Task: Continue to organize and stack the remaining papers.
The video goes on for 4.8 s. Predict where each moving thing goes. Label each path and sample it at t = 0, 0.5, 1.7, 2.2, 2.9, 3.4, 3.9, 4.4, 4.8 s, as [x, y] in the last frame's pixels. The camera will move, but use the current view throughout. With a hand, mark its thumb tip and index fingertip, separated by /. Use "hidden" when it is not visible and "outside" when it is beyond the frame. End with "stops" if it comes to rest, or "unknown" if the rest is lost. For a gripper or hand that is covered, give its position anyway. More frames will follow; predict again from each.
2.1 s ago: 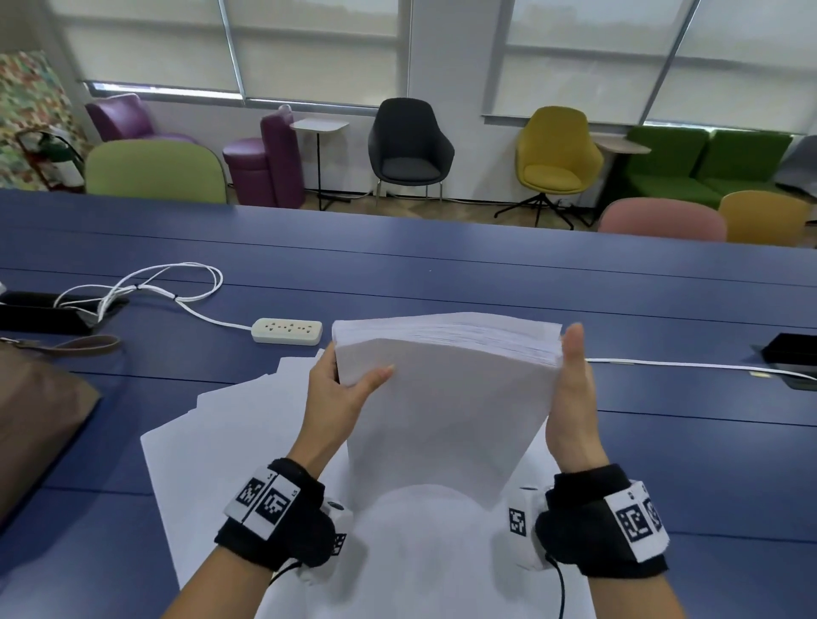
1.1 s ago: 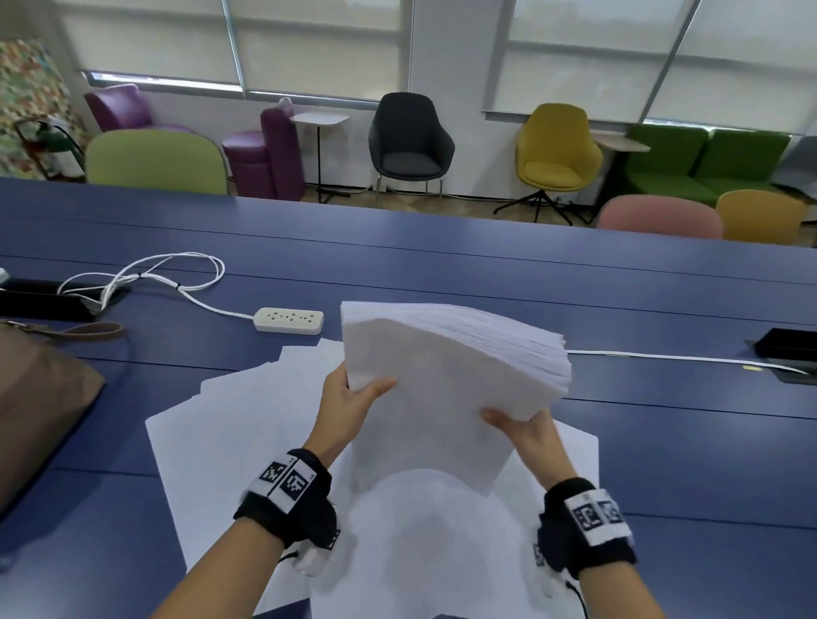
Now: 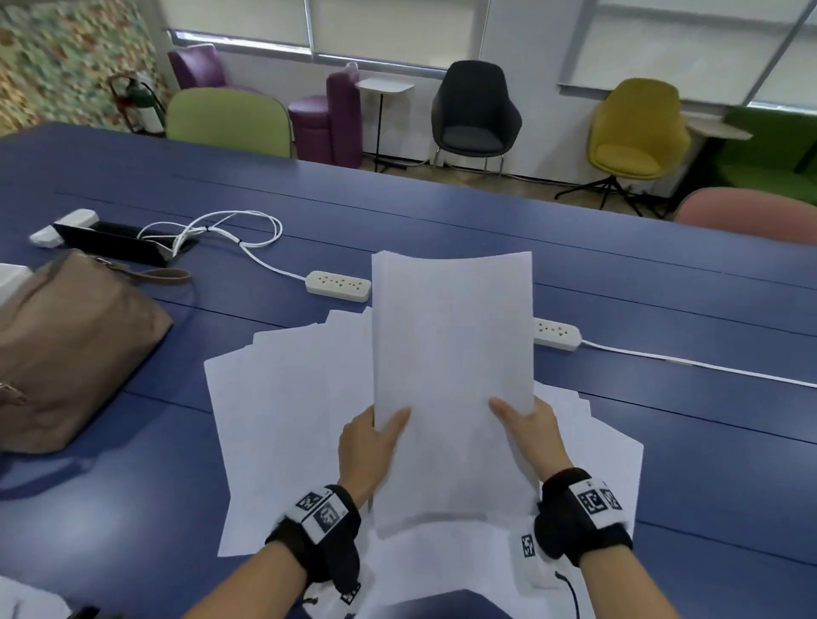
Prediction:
thick stack of white paper: [453, 389] [412, 446] hidden [507, 351] [494, 406] [496, 407] [494, 403] [490, 393] [500, 370]
left hand: [408, 406]/[403, 415] [365, 446]/[341, 438] unknown
right hand: [492, 398]/[495, 390] [457, 445]/[476, 437] unknown

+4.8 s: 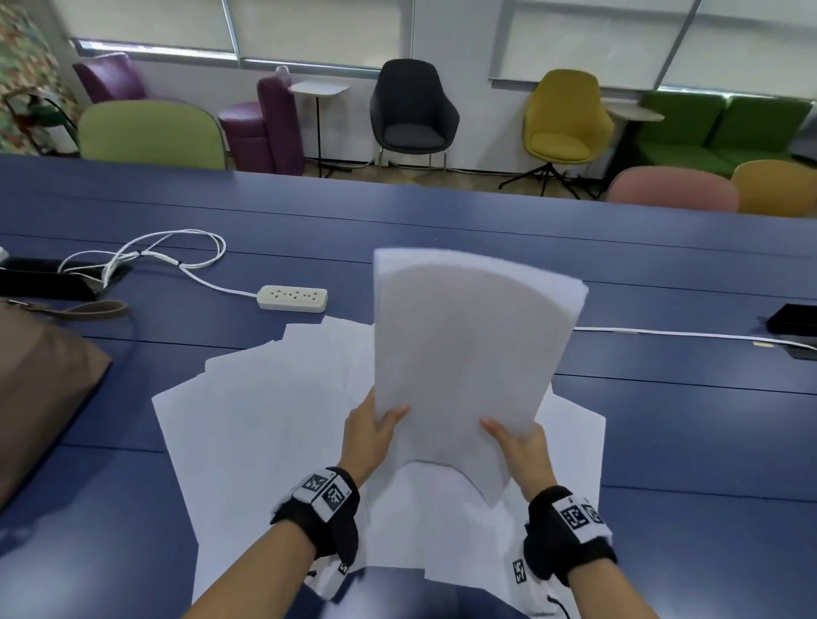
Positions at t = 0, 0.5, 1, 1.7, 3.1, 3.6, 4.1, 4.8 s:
thick stack of white paper: [465, 364] [499, 465] [511, 462] [516, 356] hidden hidden [481, 389] [462, 372]
left hand: [404, 401]/[395, 383] [454, 456]/[416, 426] [477, 438]/[454, 419] [438, 371]/[433, 339] unknown
right hand: [481, 419]/[488, 413] [535, 491]/[576, 501] [540, 489]/[568, 492] [546, 407]/[555, 384] unknown

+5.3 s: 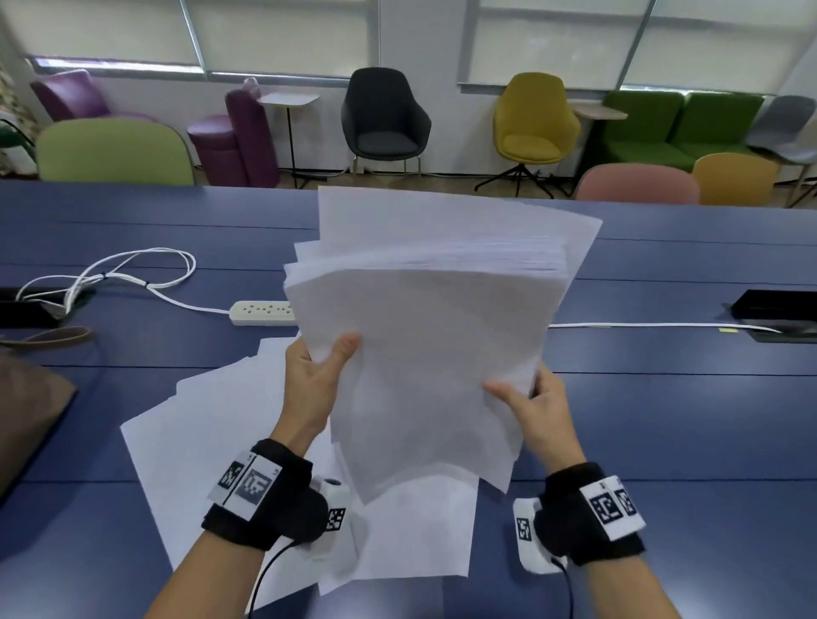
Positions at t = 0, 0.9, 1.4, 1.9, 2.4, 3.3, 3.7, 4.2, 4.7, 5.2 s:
thick stack of white paper: [434, 351] [461, 390] [461, 390] [457, 368] [459, 379] [419, 441] [428, 317] [432, 395] [433, 391] [450, 374]
left hand: [365, 325]/[367, 327] [395, 287]/[395, 299] [391, 374]/[366, 324] [398, 354]/[378, 337] [398, 396]/[385, 376] [385, 469]/[380, 440] [383, 394]/[372, 367] [377, 351]/[348, 320] [353, 302]/[344, 279] [369, 374]/[358, 363]
right hand: [486, 385]/[493, 365] [530, 386]/[527, 343] [490, 408]/[503, 384] [490, 390]/[495, 384] [482, 423]/[489, 417] [460, 477]/[454, 449] [470, 397]/[477, 369] [497, 355]/[504, 345] [524, 307]/[514, 318] [492, 366]/[497, 359]

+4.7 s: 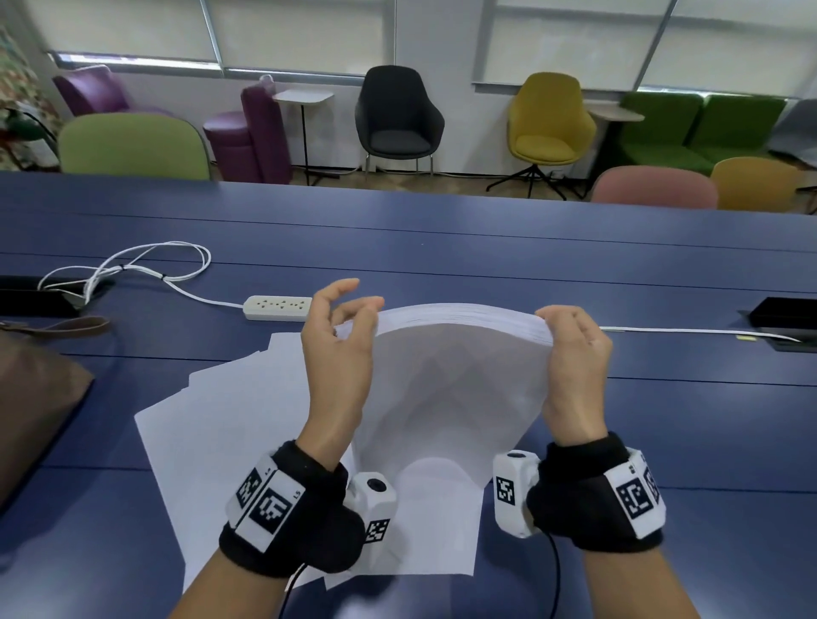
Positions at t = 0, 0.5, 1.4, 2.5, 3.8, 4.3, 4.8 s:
thick stack of white paper: [449, 389] [465, 372] [263, 478] [393, 327] [403, 370] [399, 390] [411, 428]
left hand: [371, 298]/[363, 275] [384, 370]/[374, 359] [208, 491]/[180, 479] [311, 393]/[310, 397] [332, 352]/[291, 317] [346, 413]/[323, 380] [354, 439]/[339, 428]
right hand: [542, 307]/[533, 318] [507, 366]/[512, 359] [310, 459]/[339, 442] [429, 391]/[429, 375] [449, 364]/[464, 345] [429, 419]/[438, 392] [447, 455]/[454, 443]

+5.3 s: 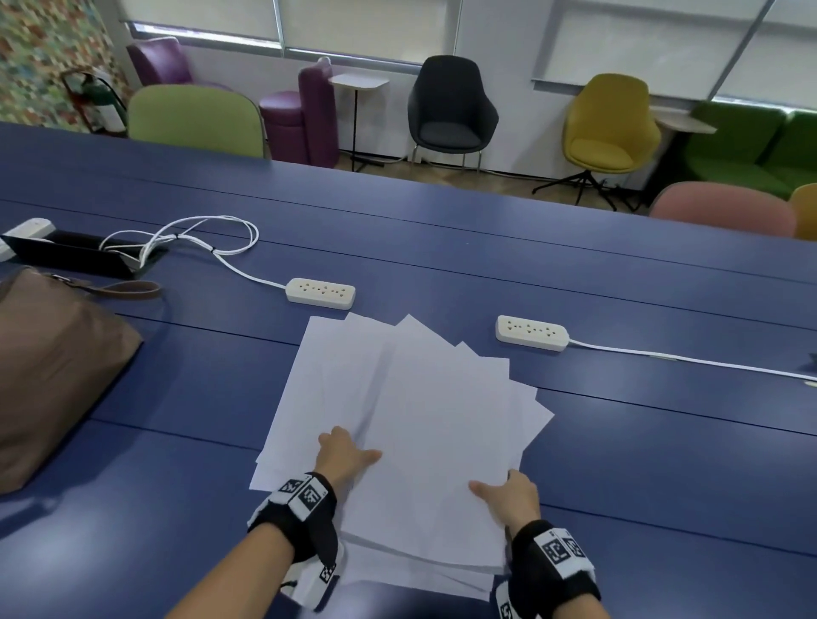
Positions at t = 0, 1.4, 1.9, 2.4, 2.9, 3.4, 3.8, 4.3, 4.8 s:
thick stack of white paper: [434, 453] [437, 449] [475, 356] [475, 403] [471, 403] [478, 396] [484, 406] [474, 377] [483, 382]
loose white paper sheets: [325, 396] [333, 386] [416, 531] stops
left hand: [380, 451]/[348, 440] [391, 440]/[374, 420] [390, 395]/[391, 374] [395, 378]/[376, 319] [401, 375]/[379, 334] [395, 385]/[400, 348] [419, 370]/[405, 332] [425, 329]/[412, 326] [403, 277]/[412, 260]
right hand: [466, 482]/[496, 481] [475, 476]/[483, 453] [517, 414]/[546, 426] [582, 397]/[571, 329] [598, 423]/[557, 383] [553, 445]/[540, 392] [632, 381]/[573, 360] [501, 437]/[534, 389] [529, 386]/[551, 340]

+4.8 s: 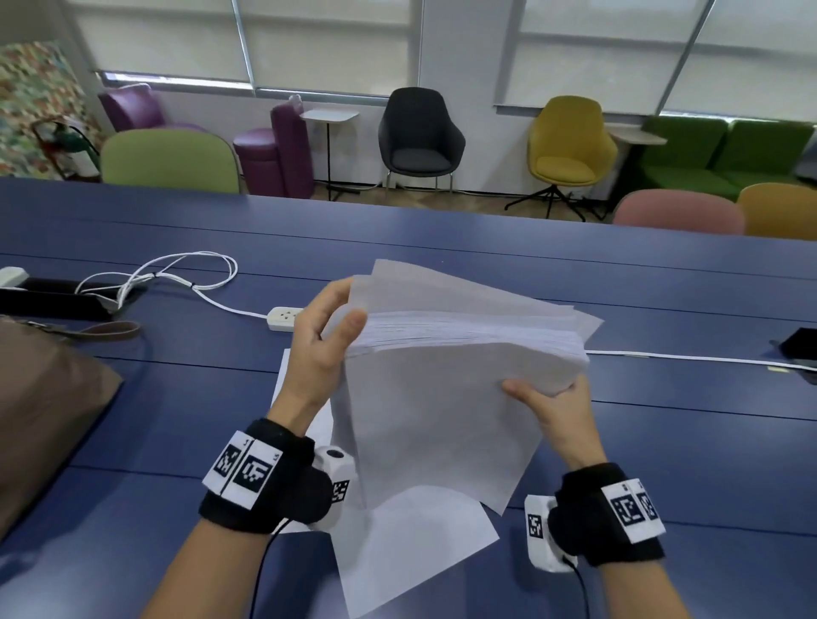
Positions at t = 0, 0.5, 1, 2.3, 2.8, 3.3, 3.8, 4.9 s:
thick stack of white paper: [456, 389] [452, 399] [453, 397] [452, 412] [452, 389] [447, 393] [422, 412] [425, 351]
left hand: [369, 296]/[379, 280] [332, 310]/[346, 313] [346, 313]/[351, 340] [355, 388]/[344, 322] [389, 393]/[382, 376] [390, 418]/[382, 399] [372, 397]/[363, 394] [376, 422]/[347, 393]
right hand: [501, 390]/[520, 346] [498, 401]/[514, 372] [496, 402]/[506, 375] [505, 414]/[510, 363] [481, 409]/[490, 401] [476, 431]/[483, 420] [475, 450]/[478, 443] [466, 420]/[483, 390]

